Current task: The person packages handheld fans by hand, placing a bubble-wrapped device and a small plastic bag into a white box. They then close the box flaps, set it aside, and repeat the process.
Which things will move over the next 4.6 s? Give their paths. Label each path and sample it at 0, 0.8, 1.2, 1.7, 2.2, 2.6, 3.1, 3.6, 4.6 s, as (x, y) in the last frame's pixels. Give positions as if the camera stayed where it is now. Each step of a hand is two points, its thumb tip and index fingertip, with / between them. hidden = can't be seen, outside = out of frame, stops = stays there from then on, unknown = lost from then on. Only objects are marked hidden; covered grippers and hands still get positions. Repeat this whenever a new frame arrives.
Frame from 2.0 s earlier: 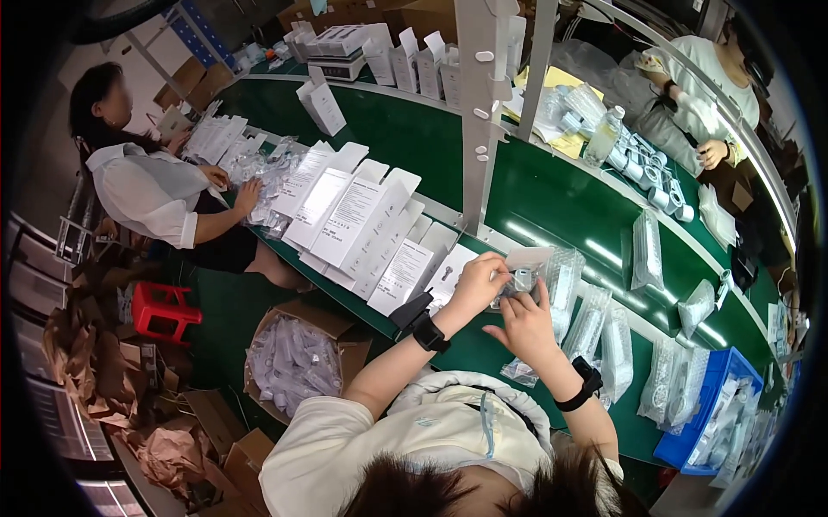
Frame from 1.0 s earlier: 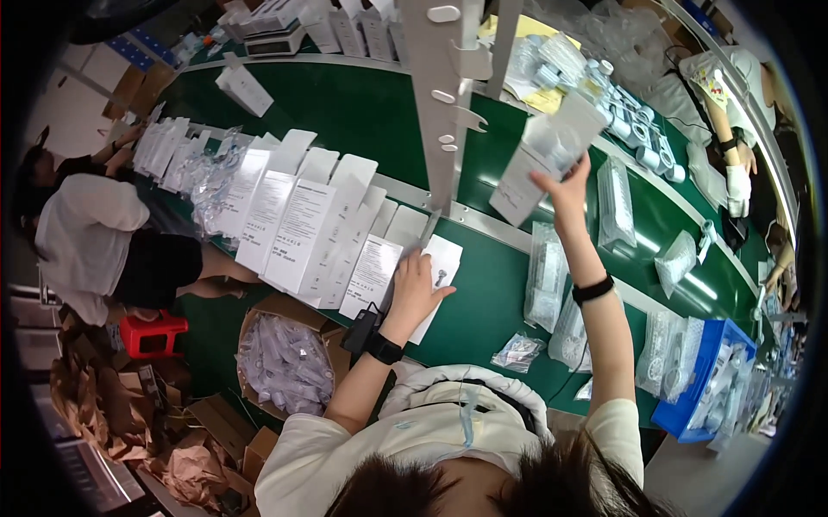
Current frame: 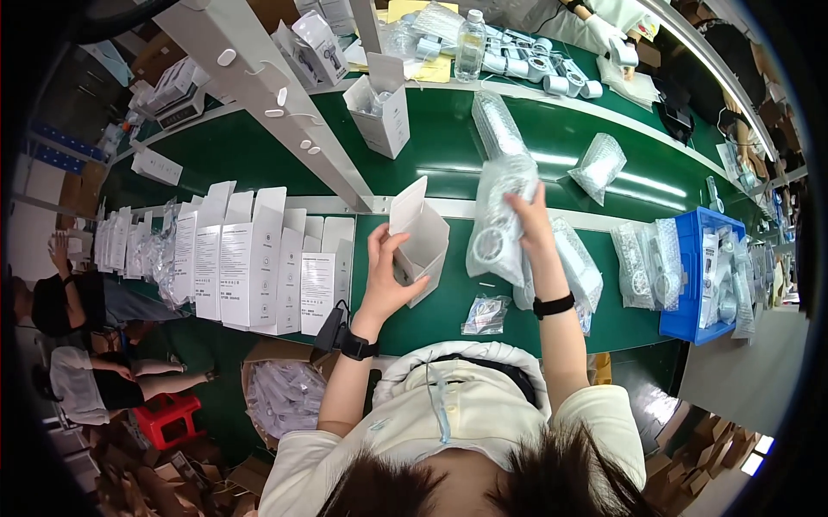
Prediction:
white fan box: (418, 246) (396, 244) (400, 258) (423, 243) (423, 251) (435, 262) (437, 269) (435, 257) (434, 259)
bubble-wrapped fan: (501, 220) (392, 254) (391, 278) (408, 255) (411, 251) (422, 252) (426, 255) (427, 241) (428, 243)
bubble-wrapped fan: (497, 127) (497, 127) (479, 143) (608, 259) stops
small plastic accessory bag: (485, 314) (485, 314) (485, 314) (485, 314) (469, 278) (463, 273) (454, 266) (443, 258) (434, 252)
left hand: (426, 278)/(405, 231) (412, 278)/(368, 266) (411, 295)/(368, 270) (416, 268)/(406, 247) (409, 254)/(403, 248) (418, 250)/(414, 245) (430, 262)/(426, 258) (424, 243)/(419, 236) (418, 255)/(415, 241)
right hand: (496, 201)/(520, 172) (431, 194)/(433, 160) (491, 162)/(483, 135) (534, 280)/(532, 252) (476, 292)/(457, 278) (483, 271)/(456, 242) (476, 270)/(446, 232) (475, 257)/(473, 239) (446, 280)/(445, 268)

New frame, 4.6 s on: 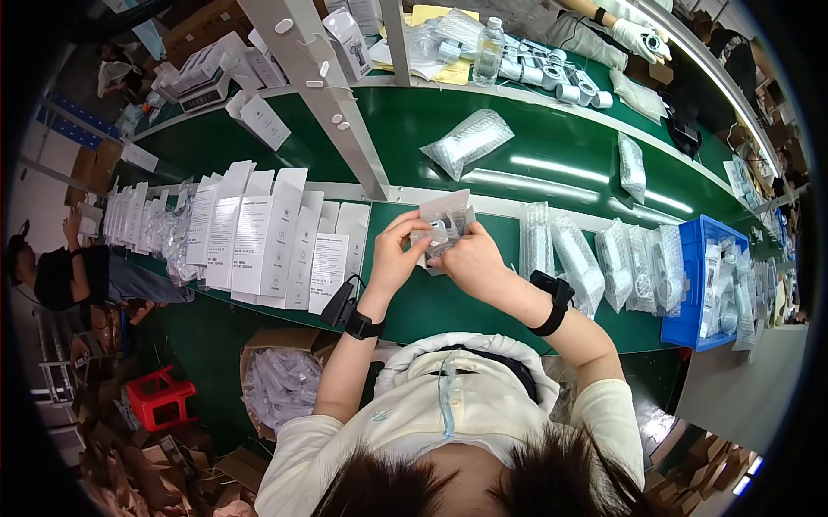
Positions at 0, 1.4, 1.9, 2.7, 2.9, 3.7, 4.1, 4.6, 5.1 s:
white fan box: (446, 229) (476, 76) stops
white fan box: (329, 269) (377, 222) (389, 233) (444, 217) (416, 226) (426, 232) (423, 232) (459, 175) (413, 74)
white fan box: (260, 243) (260, 243) (260, 243) (260, 243) (260, 243) (260, 243) (260, 243) (260, 243) (309, 253)
bubble-wrapped fan: (467, 142) (424, 155) (479, 154) (436, 238) (412, 237) (421, 228) (419, 227) hidden hidden
small plastic accessory bag: (562, 279) (562, 279) (562, 279) (562, 279) (550, 283) (506, 255) (419, 254) (460, 180) (417, 92)
left hand: (428, 247)/(426, 233) (396, 271)/(353, 245) (407, 278)/(376, 243) (439, 259)/(400, 225) (420, 260)/(381, 229) (410, 230)/(402, 224) (411, 235)/(404, 230) (352, 241)/(323, 217) (320, 329)/(266, 276)
right hand: (454, 274)/(454, 263) (418, 145)/(442, 123) (477, 167)/(502, 113) (492, 251)/(487, 225) (549, 280)/(549, 260) (509, 252)/(528, 250) (432, 275)/(427, 256) (462, 214)/(490, 141) (427, 113)/(462, 75)

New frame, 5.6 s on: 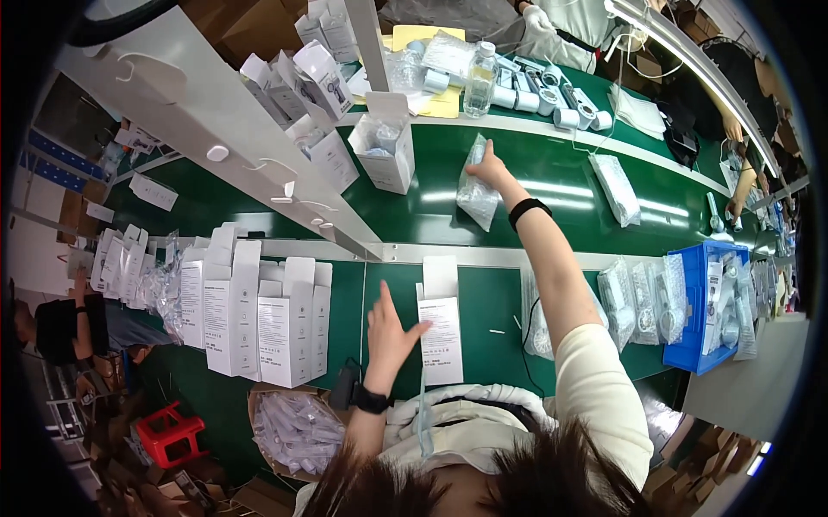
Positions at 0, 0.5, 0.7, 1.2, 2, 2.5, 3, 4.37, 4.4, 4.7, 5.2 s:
white fan box: (440, 330) (446, 294) (439, 278) (412, 277) (441, 323) (446, 313) (448, 316) (466, 313) (461, 310) (410, 145) (267, 242)
white fan box: (282, 336) (282, 336) (282, 336) (282, 336) (282, 336) (282, 336) (282, 336) (282, 336) (282, 336) (282, 336) (334, 333)
bubble-wrapped fan: (479, 187) (500, 237) (509, 251) (422, 278) (433, 323) (441, 322) (446, 325) hidden hidden hidden hidden
bubble-wrapped fan: (616, 189) (616, 189) (616, 189) (616, 189) (616, 189) (616, 189) (616, 189) (616, 189) (616, 189) (616, 189) (445, 168)
small plastic accessory bag: (579, 346) (579, 346) (579, 346) (558, 338) (460, 316) (472, 331) (485, 327) (461, 302) (458, 298) (441, 112) (368, 138)
left hand: (430, 325)/(383, 283) (455, 304)/(430, 255) (448, 300)/(413, 260) (422, 301)/(383, 279) (434, 318)/(411, 308) (436, 313)/(440, 302) (432, 305)/(421, 301) (418, 294)/(415, 284) (417, 295)/(413, 282) (273, 317)/(226, 307) (356, 385)/(288, 348)
right hand: (469, 172)/(488, 140) (507, 220)/(533, 203) (469, 244)/(537, 232) (568, 318)/(587, 307) (467, 333)/(442, 314) (494, 329)/(478, 311) (499, 322)/(486, 313) (458, 316)/(471, 263) (458, 310)/(471, 253) (413, 151)/(447, 114) (433, 156)/(454, 116)

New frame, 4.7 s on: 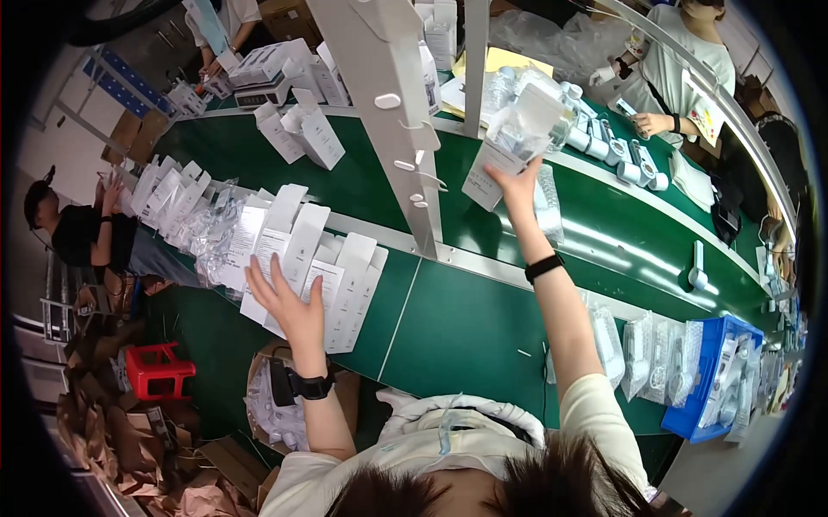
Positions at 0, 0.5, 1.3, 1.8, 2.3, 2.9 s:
white fan box: (514, 149) (372, 188) stops
white fan box: (327, 295) (374, 306) (455, 329) (502, 305) (468, 316) (504, 316)
bubble-wrapped fan: (547, 207) (509, 186) (552, 280) (502, 312) (465, 332) (500, 334)
small plastic accessory bag: (517, 138) (443, 144) hidden hidden hidden hidden
left hand: (316, 277)/(275, 252) (375, 365)/(321, 310) (472, 328)/(471, 281) (513, 324)/(489, 293) (473, 347)/(442, 317) (503, 345)/(483, 317)
right hand: (487, 165)/(523, 141) (498, 177)/(526, 146) (567, 260)/(566, 243) (532, 291)/(572, 259) (469, 351)/(497, 280) (497, 338)/(528, 292)

